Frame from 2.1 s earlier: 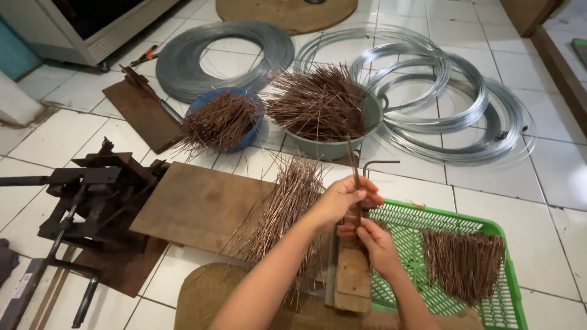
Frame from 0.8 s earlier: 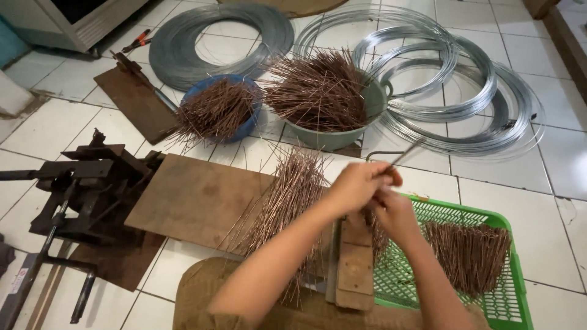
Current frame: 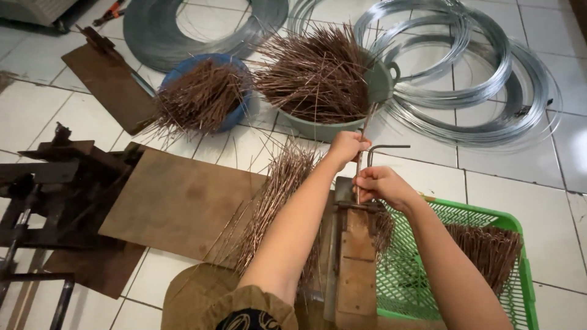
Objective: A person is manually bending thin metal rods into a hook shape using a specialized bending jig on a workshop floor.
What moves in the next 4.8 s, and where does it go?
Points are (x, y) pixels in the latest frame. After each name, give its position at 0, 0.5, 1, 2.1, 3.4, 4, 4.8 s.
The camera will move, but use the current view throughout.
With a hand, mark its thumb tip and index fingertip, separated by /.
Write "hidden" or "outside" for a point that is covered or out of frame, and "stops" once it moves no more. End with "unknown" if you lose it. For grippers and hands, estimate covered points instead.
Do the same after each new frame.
bending jig's metal lever handle: (371, 154) (371, 154) (371, 154) (371, 154) (369, 146) (408, 169) (398, 261)
small bunch of thin copper rods: (360, 156) (360, 181) (357, 183) (358, 187) (355, 171) (364, 217) (358, 241)
left hand: (370, 143)/(369, 142) (370, 172)/(368, 170) (367, 180)/(363, 178) (363, 198)/(344, 175) (351, 219)/(325, 198) (349, 210)/(329, 195) (358, 214)/(325, 194)
right hand: (354, 180)/(354, 183) (361, 156)/(361, 162) (356, 164)/(357, 167) (353, 165)/(354, 163) (361, 123)/(384, 116) (439, 209)/(461, 231) outside/(404, 324)

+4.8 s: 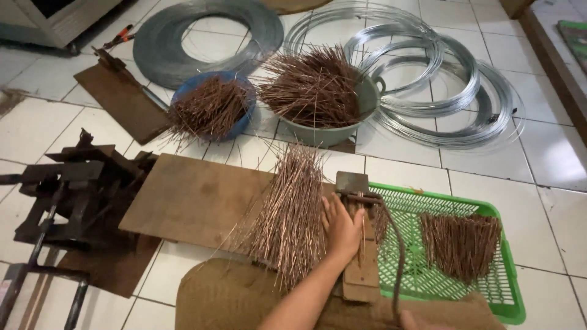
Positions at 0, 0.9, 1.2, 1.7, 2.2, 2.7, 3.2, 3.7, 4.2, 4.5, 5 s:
bending jig's metal lever handle: (401, 252) (362, 160) stops
small bunch of thin copper rods: (363, 234) (356, 226) (361, 228) (365, 222) (366, 217) (392, 186) (375, 228) hidden hidden hidden hidden
left hand: (363, 208)/(331, 193) (357, 211)/(330, 187) (360, 209)/(353, 187) (367, 210)/(356, 189) (358, 209)/(341, 188) (352, 213)/(337, 189) (351, 214)/(341, 192) (333, 219)/(330, 209) (268, 221)/(263, 208) (264, 223)/(263, 208) (263, 229)/(263, 213)
right hand: (407, 328)/(411, 309) (363, 155)/(363, 148) (384, 184)/(384, 193) (363, 246)/(369, 246) (370, 237)/(366, 242) (387, 199)/(384, 200) (360, 245)/(362, 249) (381, 214)/(377, 215) (275, 208)/(293, 198) (278, 206)/(288, 205) (289, 191)/(286, 194)

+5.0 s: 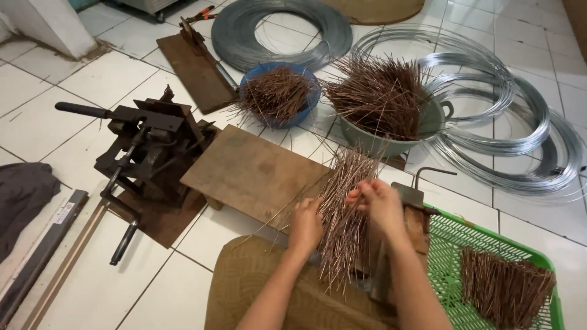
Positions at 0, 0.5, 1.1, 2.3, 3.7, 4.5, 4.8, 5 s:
small bunch of thin copper rods: (365, 188) (465, 196) (467, 215) (515, 204) (418, 179) (418, 200) (418, 201) (417, 196)
left hand: (320, 217)/(322, 202) (443, 245)/(443, 241) (454, 264)/(458, 267) (468, 238)/(470, 228) (424, 203)/(420, 200) (425, 224)/(394, 191) (425, 222)/(391, 191) (420, 220)/(389, 193)
right hand: (364, 185)/(357, 187) (455, 210)/(447, 207) (458, 239)/(450, 231) (484, 210)/(489, 206) (416, 164)/(415, 167) (414, 187)/(415, 189) (415, 186)/(414, 187) (417, 182)/(414, 182)

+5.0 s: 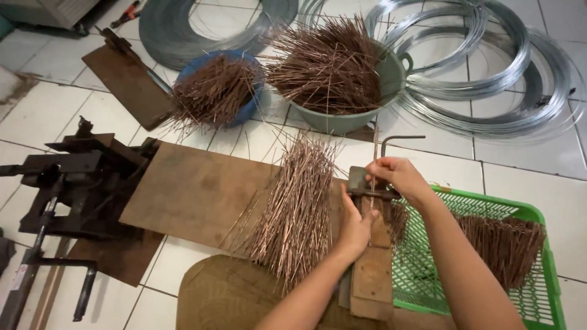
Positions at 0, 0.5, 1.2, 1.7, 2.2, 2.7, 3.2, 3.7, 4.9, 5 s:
bending jig's metal lever handle: (383, 145) (384, 152) (420, 149) (426, 266) (427, 250) (396, 130) (381, 151) stops
small bunch of thin copper rods: (373, 182) (373, 181) (372, 210) (376, 241) (374, 240) (370, 235) (367, 238) (385, 237) (419, 230) (405, 240)
left hand: (377, 213)/(341, 186) (375, 214)/(342, 190) (368, 205)/(340, 186) (379, 209)/(341, 189) (376, 206)/(337, 186) (374, 210)/(339, 181) (372, 211)/(365, 185) (387, 219)/(376, 195) (381, 218)/(346, 184) (381, 218)/(348, 185)
right hand: (370, 166)/(369, 166) (378, 151)/(398, 139) (450, 131)/(499, 141) (446, 303)/(468, 329) outside/(457, 327) (397, 99)/(401, 88) (397, 151)/(398, 149) (385, 257)/(385, 252) (417, 242)/(414, 243) (403, 246)/(401, 251)

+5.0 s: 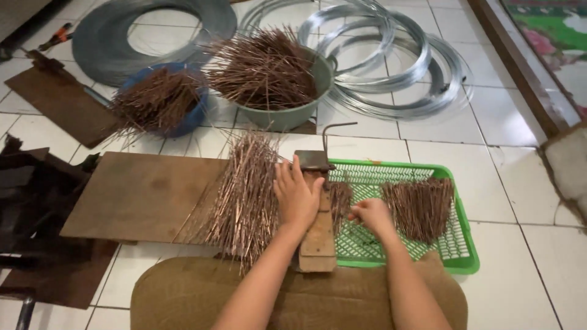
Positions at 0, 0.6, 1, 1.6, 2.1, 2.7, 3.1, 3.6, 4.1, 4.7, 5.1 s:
small bunch of thin copper rods: (352, 204) (339, 196) hidden hidden hidden hidden hidden hidden hidden hidden hidden
small bunch of thin copper rods: hidden hidden hidden (245, 187) (271, 168) (344, 132) (303, 165) (309, 190) (306, 195) (307, 135) (308, 166)
single thin copper rod: hidden hidden hidden hidden hidden hidden hidden (164, 177) (177, 173) hidden hidden
left hand: (324, 179)/(293, 156) (310, 186)/(289, 164) (237, 191)/(225, 185) (217, 187)/(220, 195) (268, 176)/(277, 167) (330, 173)/(341, 159) (303, 188)/(312, 180) (183, 195)/(182, 193) (183, 188)/(187, 202) (308, 151)/(320, 151) (312, 166)/(316, 161)
right hand: (351, 209)/(350, 214) (338, 200)/(338, 199) (283, 190)/(280, 184) (250, 191)/(248, 185) (282, 154)/(266, 148) (337, 159)/(326, 154) (305, 184)/(301, 174) (314, 197)/(309, 192) (313, 203)/(308, 196) (349, 187)/(336, 187) (318, 206)/(313, 192)

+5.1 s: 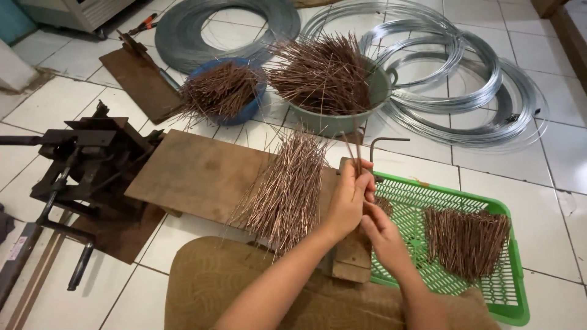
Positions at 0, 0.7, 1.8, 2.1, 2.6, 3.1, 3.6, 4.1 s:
small bunch of thin copper rods: (360, 174) (343, 182) (332, 189) (335, 192) (338, 198) (347, 208) (358, 206) (359, 210)
left hand: (367, 175)/(371, 170) (334, 162)/(336, 150) (333, 183)/(333, 172) (338, 185)/(338, 177) (346, 193)/(351, 185) (353, 199)/(361, 191) (337, 190)/(337, 183) (341, 199)/(336, 194)
right hand: (362, 216)/(357, 202) (380, 228)/(368, 214) (381, 233)/(374, 225) (384, 234)/(375, 228) (377, 248)/(378, 246) (387, 236)/(380, 241) (358, 239)/(368, 210) (372, 230)/(372, 225)

